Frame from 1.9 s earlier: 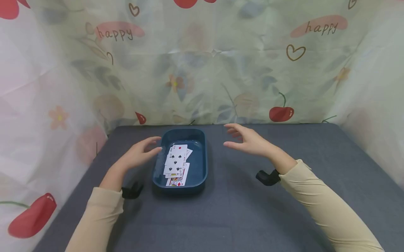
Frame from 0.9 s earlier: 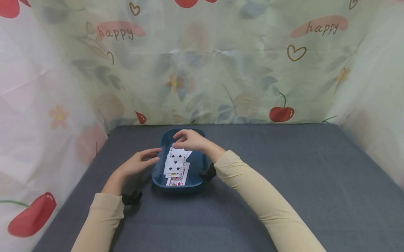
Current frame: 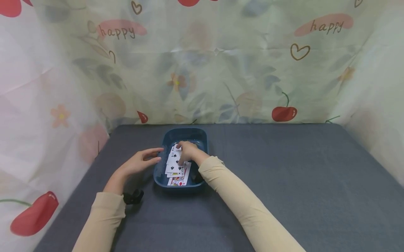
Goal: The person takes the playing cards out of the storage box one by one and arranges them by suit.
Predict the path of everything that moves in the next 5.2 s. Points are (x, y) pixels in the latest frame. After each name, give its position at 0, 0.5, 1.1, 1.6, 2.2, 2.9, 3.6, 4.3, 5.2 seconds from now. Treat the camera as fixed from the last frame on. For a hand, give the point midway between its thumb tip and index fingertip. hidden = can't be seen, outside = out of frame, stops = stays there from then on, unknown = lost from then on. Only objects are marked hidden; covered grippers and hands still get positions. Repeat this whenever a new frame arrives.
five of spades card: (176, 162) (176, 161) (177, 150) (193, 139) (231, 137) (236, 138) (233, 139) stops
right hand: (179, 154) (179, 153) (180, 139) (197, 127) (235, 126) (239, 130) (237, 132) (232, 129) (184, 133)

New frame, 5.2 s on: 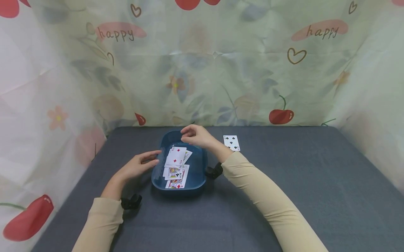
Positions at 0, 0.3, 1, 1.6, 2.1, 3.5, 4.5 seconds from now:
two of diamonds card: (176, 155) (176, 155) (176, 155) (176, 156) (175, 158) (176, 158) (179, 147)
right hand: (183, 135) (178, 139) (178, 148) (179, 153) (178, 149) (182, 144) (184, 135)

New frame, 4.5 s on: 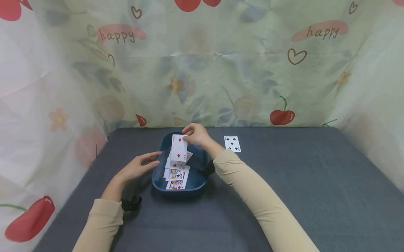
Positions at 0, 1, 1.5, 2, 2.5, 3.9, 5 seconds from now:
two of diamonds card: (179, 148) (231, 142) (251, 141) (257, 143) (254, 142) (252, 144) (252, 144)
right hand: (184, 135) (234, 130) (254, 132) (259, 135) (256, 136) (243, 130) (184, 135)

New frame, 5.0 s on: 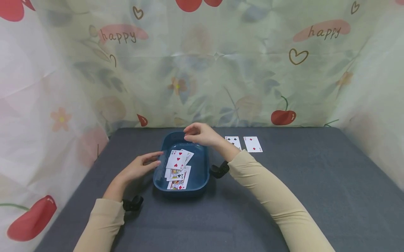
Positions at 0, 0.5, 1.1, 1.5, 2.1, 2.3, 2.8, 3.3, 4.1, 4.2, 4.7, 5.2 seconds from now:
three of hearts card: (177, 159) (177, 159) (177, 159) (177, 159) (176, 159) (177, 159) (174, 153) (181, 143) (220, 137) (228, 137) (263, 138) (275, 141)
right hand: (186, 135) (176, 141) (179, 149) (180, 153) (181, 154) (181, 153) (179, 145) (185, 133) (225, 128) (232, 128) (267, 130) (280, 136)

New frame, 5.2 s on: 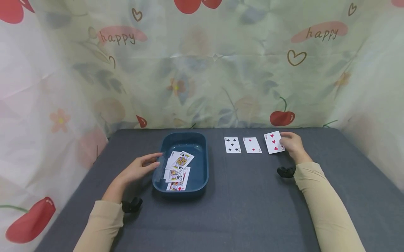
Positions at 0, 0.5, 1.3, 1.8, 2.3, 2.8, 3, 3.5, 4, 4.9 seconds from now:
right hand: (279, 137) (277, 138) (277, 138) (248, 130) (209, 132) (182, 138) (177, 141) (179, 148) (180, 154) (178, 149)

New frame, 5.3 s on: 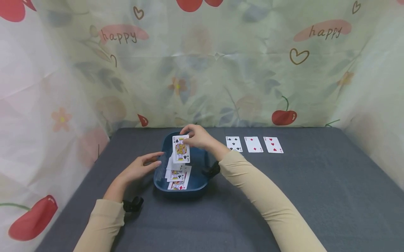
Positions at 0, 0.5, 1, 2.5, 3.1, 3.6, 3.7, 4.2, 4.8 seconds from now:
king of spades card: (181, 149) (212, 143) (236, 155) (238, 164) stops
right hand: (183, 138) (214, 132) (236, 144) (234, 147) (211, 141) (189, 137) (185, 137) (175, 144) (178, 153)

